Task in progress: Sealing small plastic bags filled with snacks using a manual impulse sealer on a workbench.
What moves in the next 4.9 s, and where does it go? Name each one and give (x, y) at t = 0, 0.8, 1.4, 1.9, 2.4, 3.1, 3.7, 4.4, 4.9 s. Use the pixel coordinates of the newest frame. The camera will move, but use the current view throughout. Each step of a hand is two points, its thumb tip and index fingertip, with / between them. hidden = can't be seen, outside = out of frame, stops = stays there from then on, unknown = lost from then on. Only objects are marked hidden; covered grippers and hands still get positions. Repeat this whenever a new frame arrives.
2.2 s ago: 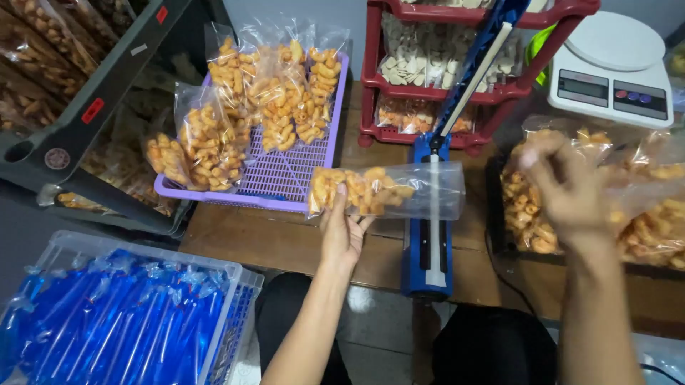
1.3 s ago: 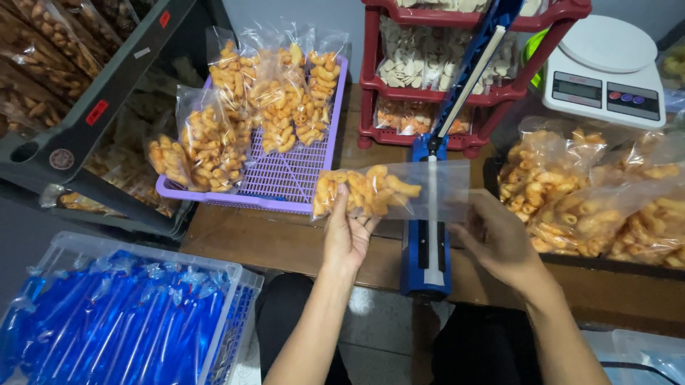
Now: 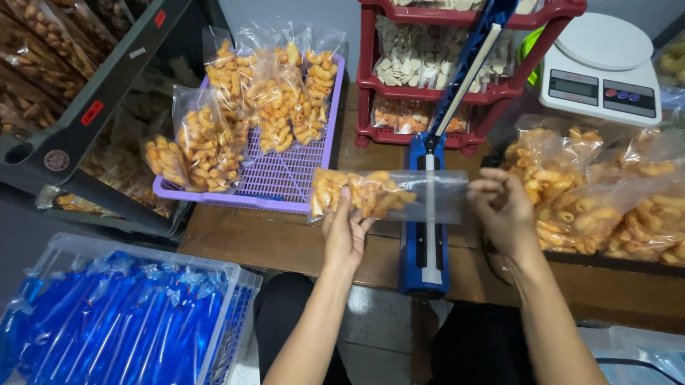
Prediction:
clear bag of orange snacks: (382, 196) (376, 199) (375, 199) (375, 200) (374, 199) (373, 201) (373, 199) (376, 199) (375, 219)
blue impulse sealer lever: (469, 64) (472, 65) (470, 66) (469, 67) (466, 103) (461, 152) (449, 181) (456, 168) (464, 134)
left hand: (347, 192)/(346, 186) (346, 191)/(342, 188) (347, 191)/(345, 189) (349, 192)/(346, 192) (348, 192)/(347, 194) (349, 192)/(347, 193) (349, 192)/(343, 200) (346, 191)/(346, 187) (334, 208)/(343, 199)
right hand: (473, 194)/(482, 173) outside (509, 8)/outside outside/(509, 0) unknown

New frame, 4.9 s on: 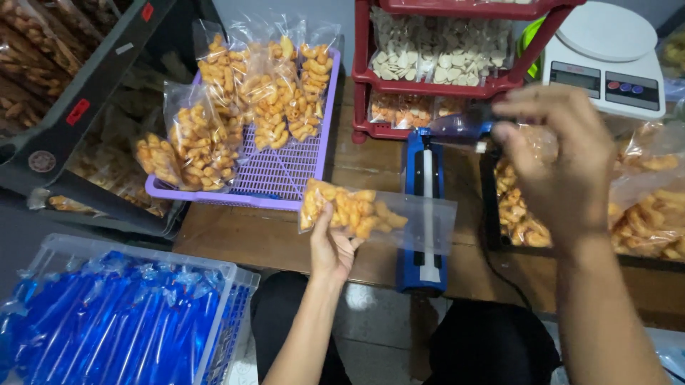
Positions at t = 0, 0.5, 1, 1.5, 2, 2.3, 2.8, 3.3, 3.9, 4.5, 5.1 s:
clear bag of orange snacks: (371, 215) (373, 211) (373, 207) (384, 219) (360, 247) (359, 235) (366, 228) (368, 218) (385, 216) (392, 214) (384, 209)
blue impulse sealer lever: (460, 127) (470, 71) stops
left hand: (329, 204)/(339, 194) (329, 204)/(339, 192) (327, 201)/(336, 185) (346, 229)/(371, 243) (354, 233)/(360, 204) (351, 214)/(346, 217) (346, 203)/(351, 201) (355, 182)/(353, 185) (402, 174)/(403, 171) (404, 182)/(404, 182) (407, 183)/(404, 181)
right hand: (502, 122)/(504, 107) (518, 8)/(508, 4) (474, 200)/(470, 159) (419, 185)/(394, 192) (370, 209)/(343, 222) (382, 212)/(372, 156) (388, 199)/(381, 199) (408, 209)/(400, 206) (429, 231)/(430, 236) (437, 234)/(440, 245) (464, 229)/(461, 230)

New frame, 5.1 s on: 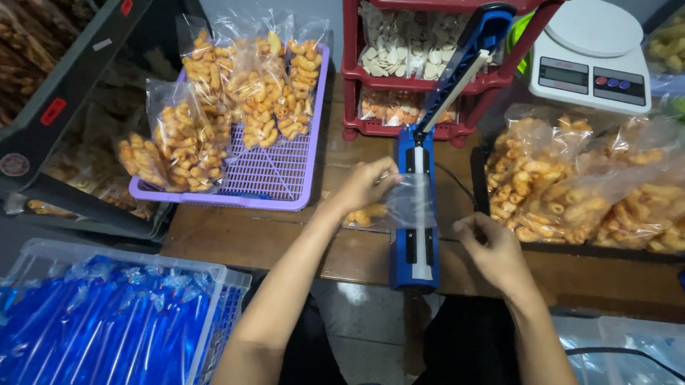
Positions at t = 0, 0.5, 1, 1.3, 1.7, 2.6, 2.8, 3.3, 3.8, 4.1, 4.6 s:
blue impulse sealer lever: (462, 67) (462, 67) (462, 67) (462, 67) (462, 67) (462, 67) (462, 67) (462, 67) (462, 67) (461, 69) (454, 135)
left hand: (399, 181)/(396, 180) (399, 180)/(388, 184) (400, 178)/(388, 180) (401, 178)/(397, 178) (391, 167)/(386, 178) (404, 175)/(394, 178) stops
right hand: (456, 227)/(454, 229) (493, 199)/(484, 205) (496, 185)/(490, 189) (498, 186)/(489, 193) (369, 269)/(377, 230) (362, 255)/(392, 220) (359, 257)/(390, 224) (357, 262)/(387, 230) (627, 21)/outside (525, 16)/(525, 57) (488, 141)/(479, 117)

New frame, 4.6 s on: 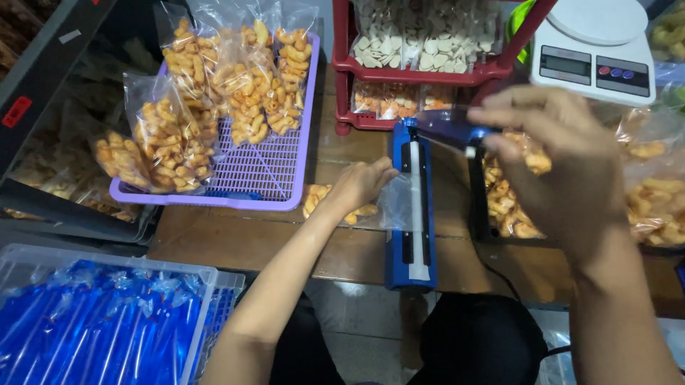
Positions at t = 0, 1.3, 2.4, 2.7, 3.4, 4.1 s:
blue impulse sealer lever: (452, 128) (425, 195) (422, 196) (422, 195) (423, 194) (443, 160)
right hand: (490, 137)/(480, 112) (430, 285)/(424, 264) (424, 287)/(418, 270) (422, 288)/(418, 270) (424, 288)/(420, 268) (472, 209)/(470, 181)

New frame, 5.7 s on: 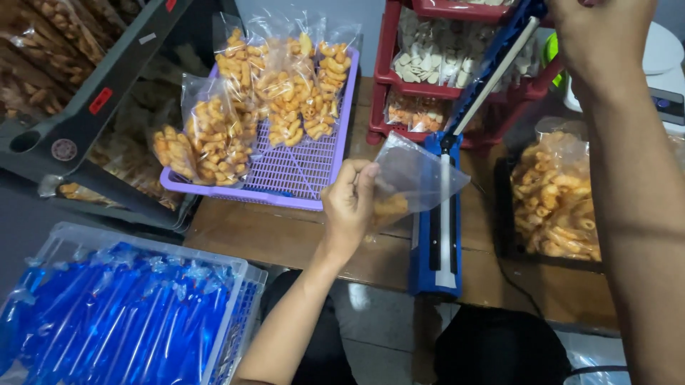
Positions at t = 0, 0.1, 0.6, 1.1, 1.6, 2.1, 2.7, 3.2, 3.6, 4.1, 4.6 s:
clear bag of orange snacks: (401, 192) (400, 191) (406, 188) (422, 197) (470, 208) (644, 220) outside outside (671, 225) (634, 214) (640, 217)
left hand: (374, 172)/(377, 175) (371, 171)/(375, 173) (371, 169)/(377, 170) (387, 178)/(394, 182) (450, 186)/(450, 186) (641, 186)/(633, 184) outside (679, 214)/(669, 211) (676, 227)/(673, 209) (627, 276)/(639, 262) (602, 282)/(619, 266)

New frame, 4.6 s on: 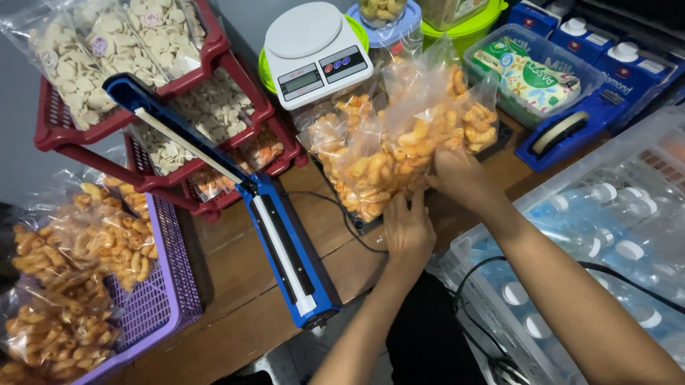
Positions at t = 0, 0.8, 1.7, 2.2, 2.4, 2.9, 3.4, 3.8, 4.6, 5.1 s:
clear bag of orange snacks: (16, 375) (16, 375) (16, 375) (16, 375) (16, 375) (4, 371) (25, 365) (24, 361) (60, 338) (74, 317)
left hand: (422, 207)/(422, 188) (420, 209)/(415, 194) (346, 223)/(340, 190) (199, 293)/(195, 279) (138, 307)/(135, 296) (37, 371)/outside (54, 363)/outside (46, 371)/outside (89, 366)/outside (100, 373)/(43, 380)
right hand: (425, 181)/(436, 166) (409, 185)/(419, 181) (331, 198)/(338, 194) (187, 290)/(177, 284) (164, 322)/(155, 312) (120, 379)/(114, 367) outside outside/(94, 384) (65, 361)/(79, 327) (79, 352)/(81, 320)

